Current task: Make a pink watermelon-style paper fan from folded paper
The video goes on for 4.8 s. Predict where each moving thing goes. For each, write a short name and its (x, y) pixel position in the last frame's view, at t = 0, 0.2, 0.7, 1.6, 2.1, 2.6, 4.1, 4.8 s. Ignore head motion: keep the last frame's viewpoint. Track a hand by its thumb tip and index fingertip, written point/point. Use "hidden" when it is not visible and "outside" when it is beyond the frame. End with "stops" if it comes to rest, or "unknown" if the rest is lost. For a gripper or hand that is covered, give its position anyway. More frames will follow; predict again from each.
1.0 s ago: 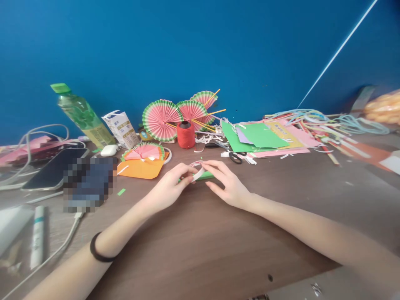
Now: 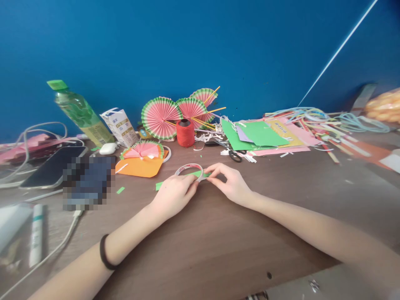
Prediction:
green folded paper strip: (194, 175) (194, 175) (194, 175) (189, 180) (197, 186) (204, 195) (205, 186) (205, 187)
double-sided tape roll: (189, 174) (187, 174) (189, 173) (174, 160) stops
white tape piece: hidden (202, 181) (204, 180) hidden hidden hidden (195, 188) (195, 187)
left hand: (195, 182)/(196, 185) (193, 183)/(195, 187) (195, 177)/(200, 181) (173, 167)/(176, 168) (187, 191)/(192, 190) (192, 197)/(202, 191) (186, 192)/(200, 179) (182, 188)/(199, 179)
right hand: (210, 179)/(213, 182) (209, 182)/(212, 184) (212, 183)/(214, 186) (210, 180)/(208, 177) (214, 178)/(212, 175) (208, 186)/(211, 187) (197, 180)/(200, 183) (199, 180)/(201, 182)

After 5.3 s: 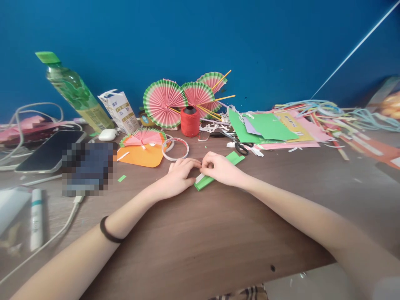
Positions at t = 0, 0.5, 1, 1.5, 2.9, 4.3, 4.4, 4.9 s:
double-sided tape roll: (176, 149) (176, 149) (176, 149) (176, 149) (190, 153) (183, 156) (183, 156) (176, 149)
white tape piece: (199, 178) (199, 178) (199, 179) hidden (188, 178) stops
left hand: (193, 179)/(202, 170) (190, 179)/(202, 170) (191, 180)/(202, 165) (196, 178)/(202, 165) (191, 160)/(193, 163) (188, 163)/(194, 168) (188, 162)/(194, 168) (178, 154)/(184, 157)
right hand: (203, 170)/(206, 173) (204, 171)/(206, 174) (203, 172)/(206, 174) (202, 172)/(207, 171) (199, 163)/(195, 147) (200, 163)/(205, 165) (200, 163)/(205, 165) (203, 154)/(209, 154)

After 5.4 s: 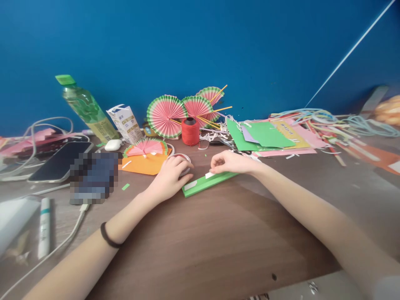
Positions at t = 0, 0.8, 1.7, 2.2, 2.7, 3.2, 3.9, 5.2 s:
green folded paper strip: (210, 181) (210, 182) (210, 183) (208, 183) (199, 187) stops
double-sided tape roll: (179, 162) (179, 162) (179, 162) (180, 163) (188, 161) (183, 164) (183, 164) (174, 161)
white tape piece: (209, 175) (208, 178) (208, 179) (207, 179) (200, 182) stops
left hand: (191, 175)/(192, 171) (195, 184)/(198, 179) (192, 182)/(208, 183) (187, 175)/(187, 169) (189, 168)/(187, 171) (193, 173)/(191, 169) (189, 173)/(192, 181) (182, 169)/(181, 163)
right hand: (211, 173)/(216, 173) (210, 177)/(214, 176) (209, 177)/(217, 172) (207, 179)/(216, 171) (202, 168)/(198, 165) (203, 171)/(190, 165) (200, 173)/(194, 162) (204, 161)/(207, 163)

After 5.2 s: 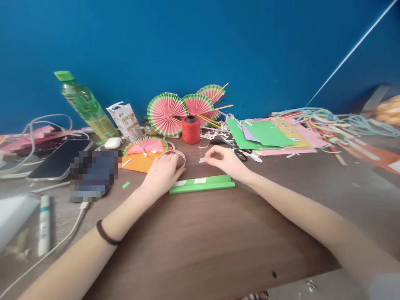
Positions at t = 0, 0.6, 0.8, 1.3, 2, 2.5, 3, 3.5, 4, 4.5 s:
green folded paper strip: (202, 184) (209, 185) (211, 185) (212, 184) (211, 185) (211, 184) (211, 184) (195, 204) (185, 202) (184, 202)
white tape piece: (180, 183) hidden hidden hidden hidden hidden hidden (177, 221) (168, 219) (166, 219)
white tape piece: (200, 181) hidden hidden hidden hidden hidden hidden (193, 197) hidden hidden
white tape piece: (202, 160) (214, 170) (213, 176) (211, 176) (211, 177) (212, 175) (212, 175) (205, 171) (198, 167) (198, 168)
left hand: (183, 167)/(181, 161) (208, 207)/(202, 197) (210, 207)/(205, 196) (209, 208)/(206, 196) (208, 208)/(207, 195) (207, 209)/(206, 193) (207, 208)/(206, 195) (202, 182)/(204, 180) (196, 178)/(201, 178) (196, 177)/(202, 181)
right hand: (204, 160)/(208, 161) (214, 169)/(217, 171) (213, 174)/(215, 175) (212, 174)/(214, 175) (212, 175)/(216, 174) (217, 171)/(219, 167) (214, 167)/(215, 166) (209, 177)/(211, 172) (202, 168)/(201, 173) (202, 171)/(202, 177)

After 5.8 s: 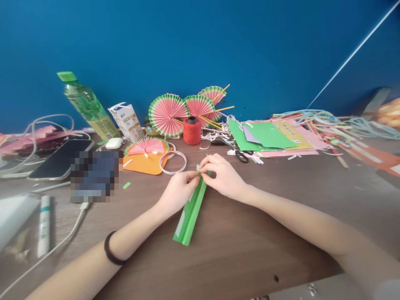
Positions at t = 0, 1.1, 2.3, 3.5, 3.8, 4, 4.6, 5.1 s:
green folded paper strip: (193, 207) (190, 207) (191, 208) (191, 207) (191, 207) (191, 207) (191, 199) (191, 198)
white tape piece: (180, 224) (177, 224) (176, 224) (177, 224) (177, 224) (176, 224) (172, 219) (172, 217)
white tape piece: (198, 167) (198, 171) (199, 171) (200, 171) (200, 170) (200, 170) (220, 145) hidden
right hand: (205, 174)/(202, 179) (204, 176)/(202, 181) (205, 176)/(200, 180) (204, 175)/(203, 180) (203, 174)/(204, 179) (204, 173)/(204, 179) (225, 144)/(222, 146) (236, 140)/(231, 141)

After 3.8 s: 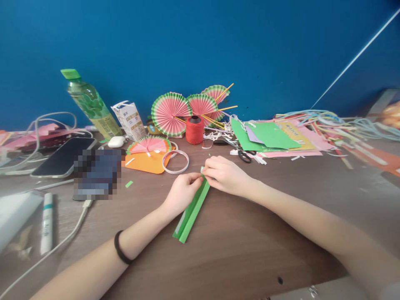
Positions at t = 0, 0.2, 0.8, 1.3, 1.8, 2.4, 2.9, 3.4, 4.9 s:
green folded paper strip: (194, 207) (194, 206) (194, 199) (194, 198) (197, 192) (200, 183) (204, 185) stops
white tape piece: (179, 223) (179, 223) (175, 218) (174, 216) (176, 207) hidden hidden hidden hidden
white tape piece: hidden hidden hidden (191, 192) (196, 182) (201, 170) hidden hidden hidden
white tape piece: (202, 169) (203, 170) (223, 144) hidden hidden hidden hidden hidden hidden
right hand: (206, 173)/(207, 179) (207, 173)/(207, 179) (228, 143)/(225, 146) (239, 140)/(234, 141) (214, 169)/(205, 166) (208, 166)/(207, 170) (205, 176)/(204, 180) (206, 176)/(206, 181) (210, 173)/(208, 178)

